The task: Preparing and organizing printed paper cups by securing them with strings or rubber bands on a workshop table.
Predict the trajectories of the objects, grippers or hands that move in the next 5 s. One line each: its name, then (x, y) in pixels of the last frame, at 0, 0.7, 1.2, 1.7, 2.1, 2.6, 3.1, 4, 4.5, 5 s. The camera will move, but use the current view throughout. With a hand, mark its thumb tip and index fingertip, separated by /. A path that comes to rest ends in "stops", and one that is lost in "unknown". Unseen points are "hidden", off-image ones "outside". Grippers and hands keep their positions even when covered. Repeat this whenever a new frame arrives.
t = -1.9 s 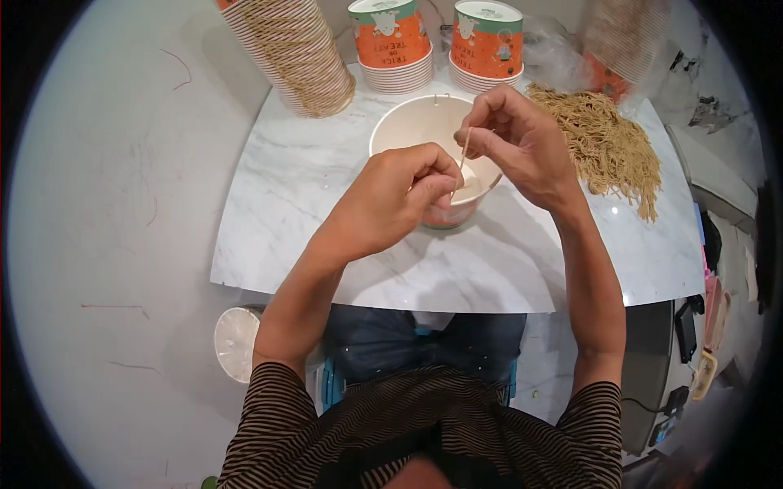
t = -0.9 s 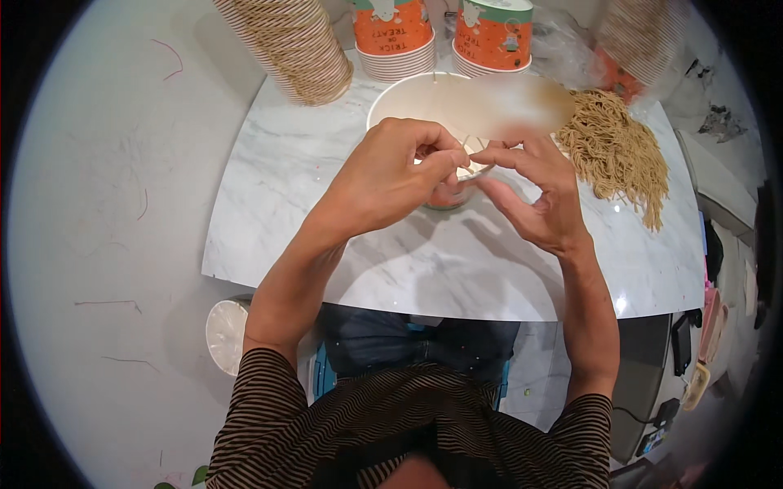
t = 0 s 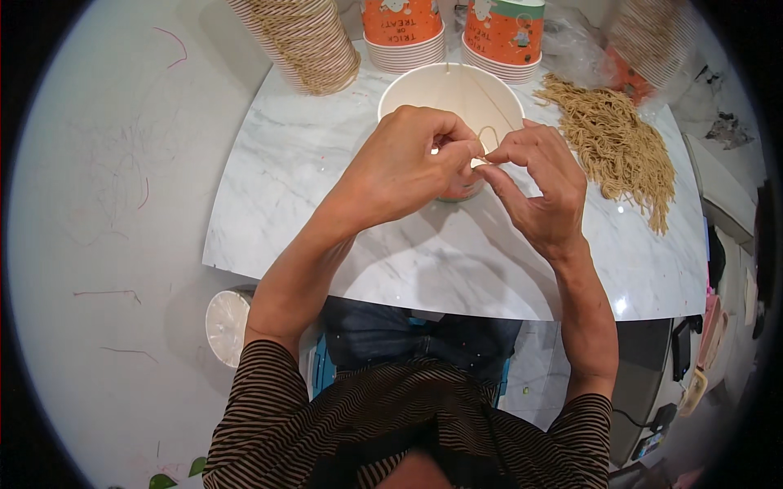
orange printed paper cup: (450, 126) (456, 130) (455, 128) (456, 132) (458, 134) (470, 131) (476, 133) stops
tan twine string: (485, 149) (485, 160) (485, 157) (488, 158) (492, 159) (490, 160) (481, 160) (486, 162) (488, 165) (486, 168)
left hand: (472, 151)/(470, 160) (460, 149)/(460, 140) (470, 173)/(478, 129) (480, 179)/(488, 140) (482, 167)/(487, 146) (480, 159)/(479, 150) (473, 156)/(473, 153) (465, 156)/(472, 149) (473, 165)/(468, 167) (478, 160)/(472, 163)
right hand: (486, 170)/(499, 158) (497, 170)/(502, 162) (491, 177)/(494, 169) (496, 168)/(499, 165) (500, 165)/(504, 160) (508, 171)/(510, 151) (489, 172)/(500, 158) (495, 171)/(502, 168) (497, 172)/(505, 167) (507, 177)/(502, 166)

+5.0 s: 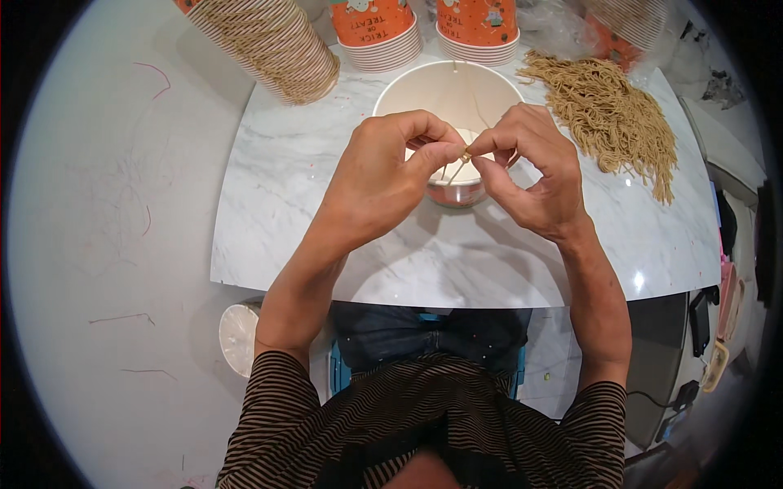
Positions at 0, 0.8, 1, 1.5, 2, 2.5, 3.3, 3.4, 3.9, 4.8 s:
orange printed paper cup: (449, 127) (448, 128) (447, 127) (446, 126) (448, 126) (451, 125) (482, 139) (481, 136) (462, 127) (443, 118)
tan twine string: (465, 156) (473, 157) (476, 156) (482, 148) (496, 136) (492, 137) (533, 171) (530, 165) (496, 186) (507, 173)
left hand: (455, 150)/(451, 153) (459, 153)/(456, 149) (451, 159)/(455, 150) (446, 165)/(449, 162) (478, 153)/(477, 145) (482, 148)/(477, 147) (485, 176)/(484, 171) (489, 176)/(487, 168) (463, 186)/(475, 147) (490, 179)/(491, 168)
right hand: (489, 162)/(480, 152) (489, 156)/(495, 153) (493, 155)/(498, 153) (501, 142)/(507, 142) (509, 130)/(508, 122) (501, 136)/(506, 136) (546, 177)/(563, 166) (542, 180)/(563, 166) (508, 196)/(508, 185) (516, 167)/(507, 164)

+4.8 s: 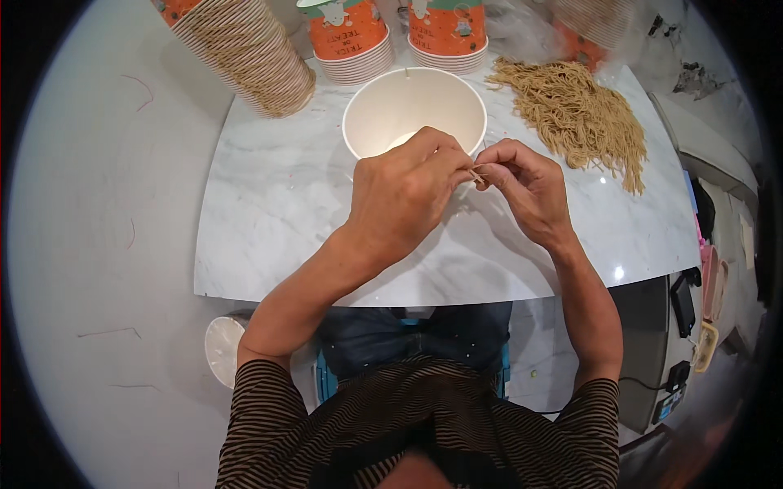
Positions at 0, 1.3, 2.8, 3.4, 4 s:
orange printed paper cup: (414, 125) (409, 127) (333, 72) outside outside
tan twine string: (476, 174) (479, 153) hidden outside outside
left hand: (460, 180)/(460, 169) (436, 175)/(444, 148) (257, 102)/(258, 104) (271, 149)/(267, 148) (276, 149)/(272, 147)
right hand: (485, 167)/(475, 165) (478, 179)/(479, 174) (395, 17)/outside unknown

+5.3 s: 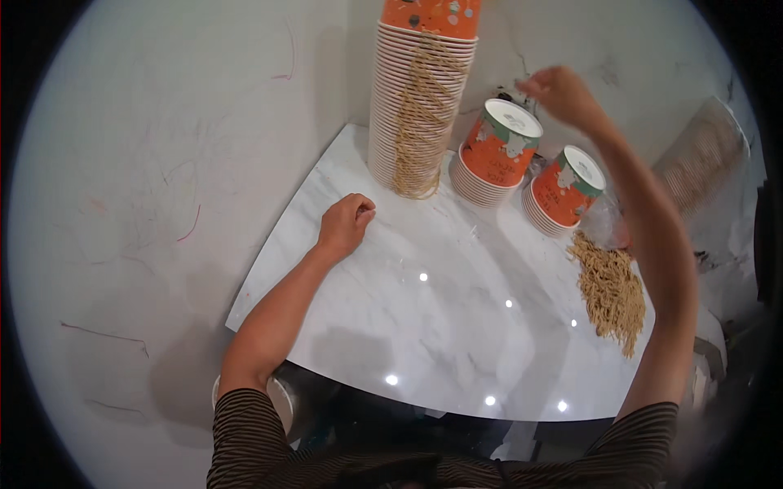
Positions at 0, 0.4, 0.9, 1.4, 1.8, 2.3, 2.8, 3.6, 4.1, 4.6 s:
orange printed paper cup: (502, 143) (502, 143) (502, 143) (495, 143) (497, 146) (498, 145) (499, 145) (519, 114) (524, 233) (526, 295)
left hand: (368, 215)/(366, 210) (357, 211)/(355, 208) (506, 195)/(511, 184) (491, 129)/(489, 119) (499, 132)/(495, 124) (501, 131)/(497, 124) (500, 131)/(495, 124) (519, 84)/(514, 79) (472, 194)/(480, 202) (465, 283)/(471, 290)
right hand: (521, 100)/(528, 93) (485, 337)/(486, 337) (479, 332)/(477, 332) (473, 298)/(475, 291) (483, 225)/(483, 200) (488, 222)/(486, 196) (485, 221)/(485, 193) (481, 216)/(483, 194) (517, 246)/(525, 221) (558, 329)/(563, 314)

